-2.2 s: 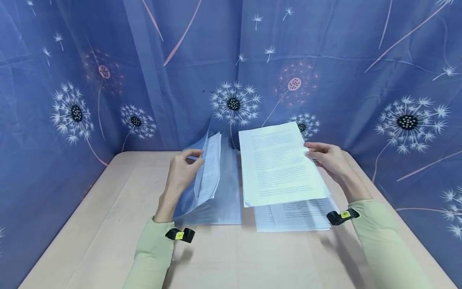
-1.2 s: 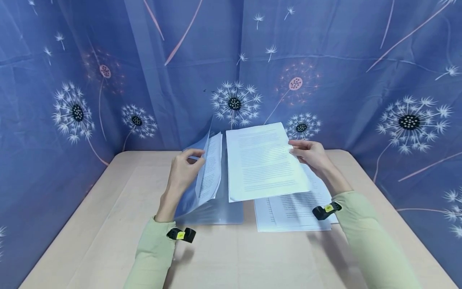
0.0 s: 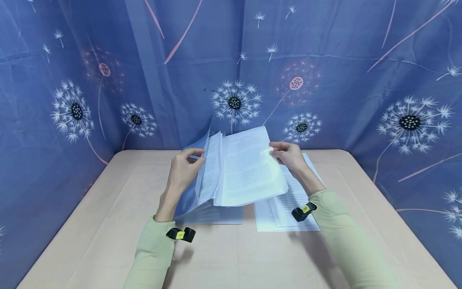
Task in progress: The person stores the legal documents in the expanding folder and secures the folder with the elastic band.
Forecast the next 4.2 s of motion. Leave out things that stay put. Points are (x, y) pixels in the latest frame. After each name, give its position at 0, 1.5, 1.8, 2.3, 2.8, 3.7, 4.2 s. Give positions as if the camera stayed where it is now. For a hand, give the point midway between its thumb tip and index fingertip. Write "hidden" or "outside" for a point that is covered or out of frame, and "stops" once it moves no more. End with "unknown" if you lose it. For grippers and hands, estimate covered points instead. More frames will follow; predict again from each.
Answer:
white printed document: (247, 167) (230, 169) (228, 170) (226, 172) (223, 173) (223, 175) hidden
right hand: (273, 147) (250, 152) (245, 154) (239, 156) (232, 159) (236, 160) (252, 161)

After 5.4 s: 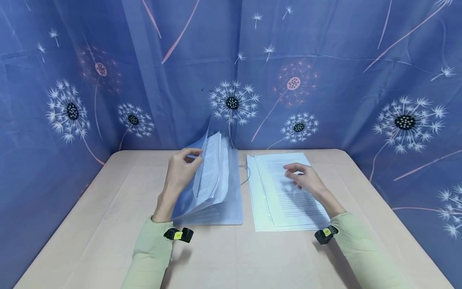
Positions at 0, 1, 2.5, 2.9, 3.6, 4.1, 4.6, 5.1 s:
white printed document: (297, 189) (297, 189) (296, 189) (296, 186) (297, 183) (298, 178) (297, 172) (296, 169)
right hand: (287, 171) (310, 177) (320, 186) (322, 185) (322, 182) (326, 178) (326, 174) (324, 170)

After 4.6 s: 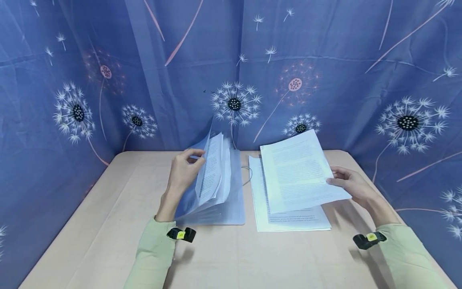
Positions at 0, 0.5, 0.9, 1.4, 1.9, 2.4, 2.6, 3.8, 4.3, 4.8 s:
white printed document: (299, 173) (297, 169) (293, 167) (287, 166) (280, 165) (272, 164) (269, 164) (260, 171) (260, 170) (253, 167)
right hand: (328, 175) (326, 170) (322, 166) (316, 162) (310, 160) (301, 159) (298, 159) (286, 162) (289, 164) (282, 162)

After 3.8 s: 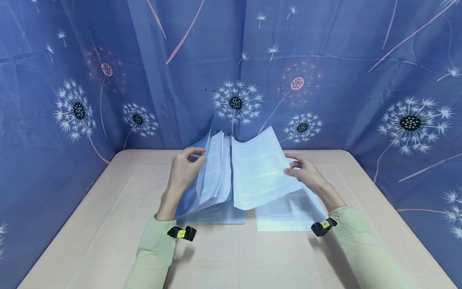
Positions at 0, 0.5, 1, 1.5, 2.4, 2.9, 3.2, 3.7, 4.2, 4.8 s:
white printed document: (261, 170) (261, 169) (255, 166) (247, 168) (244, 165) (238, 167) (235, 170) (233, 173) (231, 175) (227, 177)
right hand: (288, 161) (290, 163) (283, 161) (272, 163) (270, 160) (260, 161) (255, 161) (248, 164) (241, 167) (236, 171)

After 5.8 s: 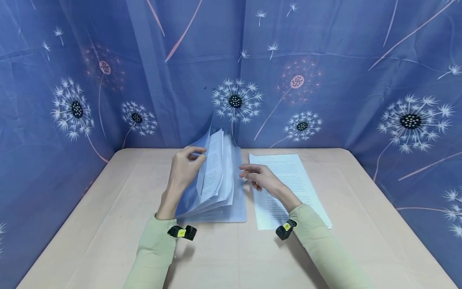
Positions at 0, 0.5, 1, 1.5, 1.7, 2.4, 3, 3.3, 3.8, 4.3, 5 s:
right hand: (245, 171) (255, 171) (269, 172) (280, 176) (284, 177) (300, 179) (304, 179) (307, 181) (307, 183) (309, 182) (311, 180)

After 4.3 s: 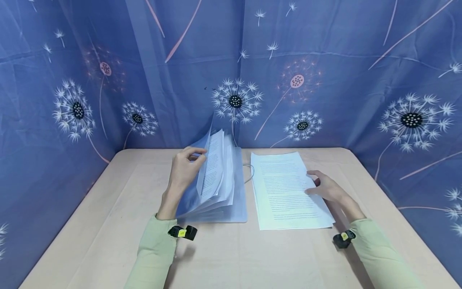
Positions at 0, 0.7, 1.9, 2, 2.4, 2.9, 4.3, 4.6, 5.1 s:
white printed document: (289, 189) (290, 189) (293, 178) (292, 177) (289, 173) (280, 172) (269, 171) (268, 169) (269, 167)
right hand: (310, 181) (311, 180) (319, 169) (319, 168) (315, 164) (306, 163) (293, 159) (293, 157) (293, 154)

